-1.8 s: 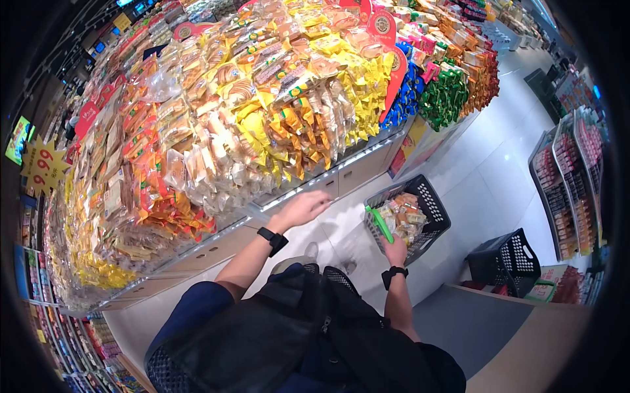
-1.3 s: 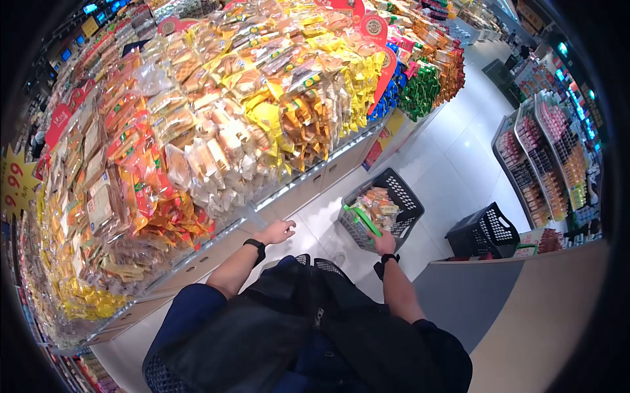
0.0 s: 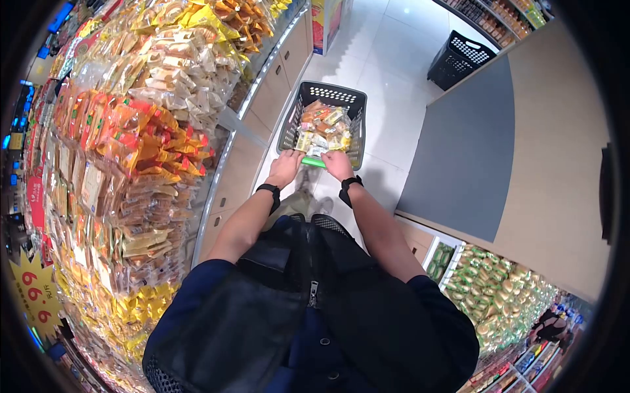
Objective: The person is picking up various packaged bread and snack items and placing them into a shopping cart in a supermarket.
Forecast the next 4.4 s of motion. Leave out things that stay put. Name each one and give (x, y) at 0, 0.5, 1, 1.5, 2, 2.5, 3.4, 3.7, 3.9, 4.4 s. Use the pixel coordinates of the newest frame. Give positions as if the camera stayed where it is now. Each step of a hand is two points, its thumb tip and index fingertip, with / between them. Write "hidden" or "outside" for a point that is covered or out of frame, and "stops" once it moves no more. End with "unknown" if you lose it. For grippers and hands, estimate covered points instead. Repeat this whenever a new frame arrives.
black wheeled shopping basket with green handle: (324, 126) (294, 181) (270, 222) (272, 226) (290, 194) (295, 187) (295, 186) (298, 182) (299, 175) (303, 182)
orange and red bread packet: (316, 113) (316, 113) (316, 113) (316, 113) (316, 113) (316, 113) (281, 137) (289, 134) (293, 129) (289, 166)
left hand: (303, 155)/(298, 153) (275, 210)/(275, 208) (250, 251)/(252, 246) (257, 256)/(259, 253) (274, 251)/(270, 252) (271, 245)/(267, 245) (269, 238)/(264, 236) (271, 235)/(265, 235) (272, 229)/(263, 231) (280, 230)/(270, 235)
right hand: (321, 151)/(324, 159) (300, 206)/(305, 209) (285, 250)/(289, 253) (284, 253)/(283, 255) (300, 200)/(299, 204) (295, 171)/(295, 169) (294, 166)/(294, 161) (304, 169)/(307, 164) (304, 167)/(313, 160) (292, 169)/(303, 155)

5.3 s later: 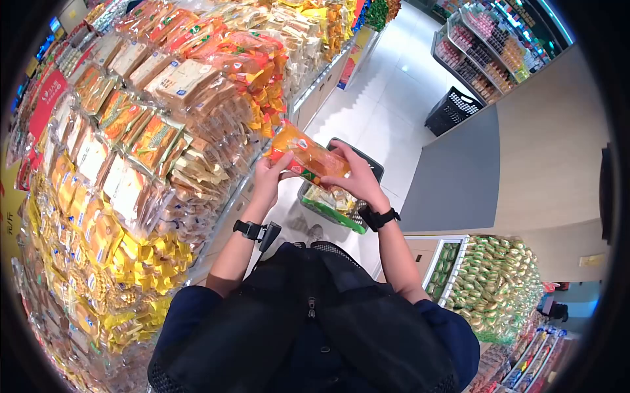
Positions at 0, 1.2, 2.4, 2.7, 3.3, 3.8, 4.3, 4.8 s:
black wheeled shopping basket with green handle: (342, 187) (365, 155) (368, 113) (375, 104) (375, 96) (377, 98) (379, 98) (383, 97)
orange and red bread packet: (308, 157) (273, 92) (204, 30) (212, 31) (217, 40) (215, 37) (220, 38) (216, 44)
left hand: (289, 150)/(292, 146) (259, 72)/(252, 73) (214, 7)/(203, 15) (223, 2)/(214, 12) (257, 20)/(241, 8) (255, 15)/(241, 6) (269, 15)/(252, 9) (363, 48)/(356, 47)
right hand: (325, 178)/(333, 139) (361, 184)/(365, 178) (376, 140)/(379, 138) (383, 128)/(385, 127) (384, 119)/(386, 118) stops

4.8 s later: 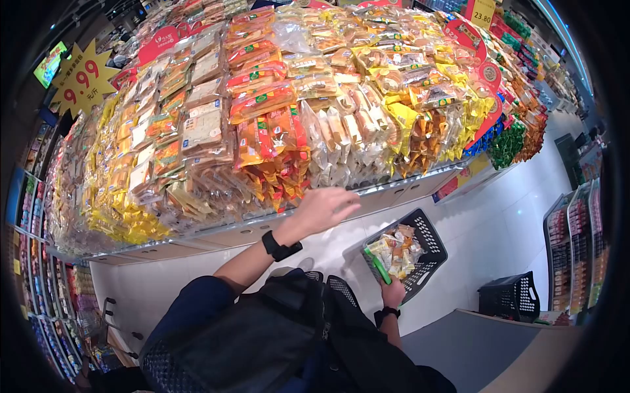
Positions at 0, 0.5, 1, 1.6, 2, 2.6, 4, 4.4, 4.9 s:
black wheeled shopping basket with green handle: (405, 254) (399, 260) (353, 270) (311, 279) (284, 295) (237, 301) (222, 298) (243, 291) (257, 277)
left hand: (355, 202)/(352, 194) (319, 257)/(317, 247) (265, 268)/(272, 259) (238, 272)/(245, 269) (241, 285)/(247, 279) (206, 305)/(213, 295) (185, 298)/(180, 293) (193, 299)/(187, 296) (197, 289)/(194, 286)
right hand: (380, 278)/(389, 278) (373, 285)/(383, 284) (328, 288)/(340, 290) (278, 289)/(289, 287) (254, 309)/(260, 303) (210, 317)/(218, 313) (219, 324)/(218, 323) (246, 308)/(247, 311) (261, 285)/(265, 285)

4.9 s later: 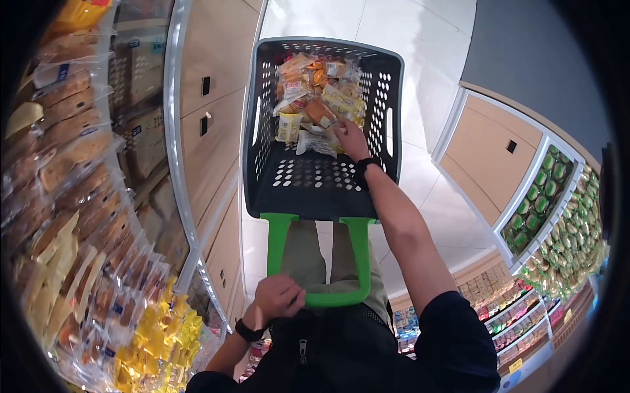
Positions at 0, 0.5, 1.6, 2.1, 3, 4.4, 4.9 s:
black wheeled shopping basket with green handle: (323, 130) (317, 120) (342, 169) outside (320, 328) (314, 316) (305, 343)
striped bread roll in clear wrapper: (319, 111) (313, 106) (297, 155) outside outside outside outside
left hand: (302, 288)/(294, 292) (298, 284)/(288, 289) (306, 314)/(299, 312) unknown
right hand: (333, 127)/(337, 121) (320, 118)/(331, 102) (325, 171)/(334, 145) outside (313, 343)/(311, 324) (289, 319)/(301, 310) (291, 341)/(300, 336)

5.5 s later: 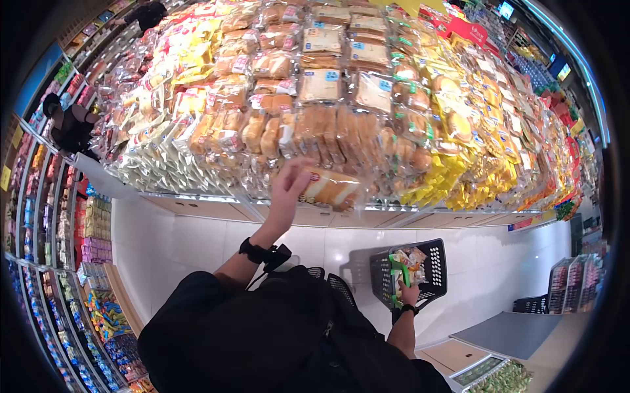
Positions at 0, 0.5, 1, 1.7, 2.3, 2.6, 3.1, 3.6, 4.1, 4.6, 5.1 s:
black wheeled shopping basket with green handle: (411, 275) (371, 278) (363, 287) (345, 290) (308, 281) (320, 278) (332, 280) (356, 295) (387, 295) (411, 279) (429, 258)
striped bread roll in clear wrapper: (329, 190) (249, 150) (227, 181) (179, 168) (229, 34) (258, 13) (258, 36) (294, 49) hidden hidden hidden
left hand: (307, 171)/(311, 160) (223, 138)/(231, 130) (199, 167)/(203, 154) (159, 159)/(161, 147) (214, 15)/(221, 15) (260, 22)/(257, 21) (255, 47)/(257, 39) (291, 44)/(293, 35) (362, 277)/(363, 271) (382, 282)/(370, 275) (411, 272)/(399, 267)
right hand: (401, 281)/(403, 286) (357, 274)/(359, 283) (343, 277)/(351, 283) (318, 287)/(327, 293) (282, 283)/(291, 289) (291, 281)/(303, 286) (304, 283)/(310, 285) (332, 280)/(339, 283) (365, 294)/(365, 295) (387, 296)/(381, 300) (407, 282)/(402, 286)

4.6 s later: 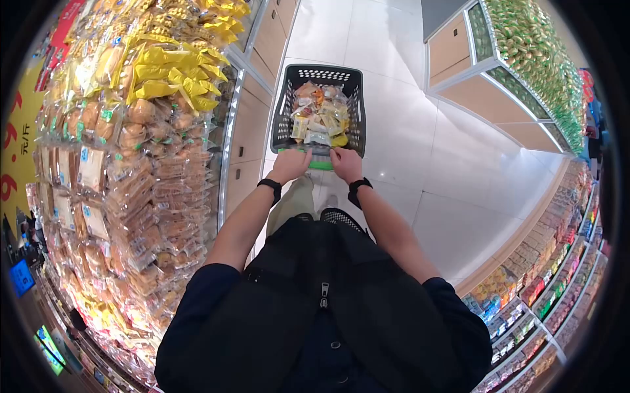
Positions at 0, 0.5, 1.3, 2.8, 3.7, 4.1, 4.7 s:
black wheeled shopping basket with green handle: (319, 111) (303, 72) (321, 53) (315, 56) (331, 80) (331, 80) (321, 114)
cream pastry packet with blue logo and red label: hidden hidden (313, 74) (308, 75) outside (217, 58) (163, 312)
left hand: (311, 152)/(300, 162) (309, 109)/(301, 119) (308, 96)/(301, 97) (300, 88)/(296, 90) outside (189, 49)/(191, 46) (146, 323)/(139, 302)
right hand: (331, 148)/(336, 155) (325, 112)/(329, 118) (317, 70)/(315, 76) (315, 79)/(314, 78) outside (314, 97)/(310, 86) (308, 173)/(317, 159)

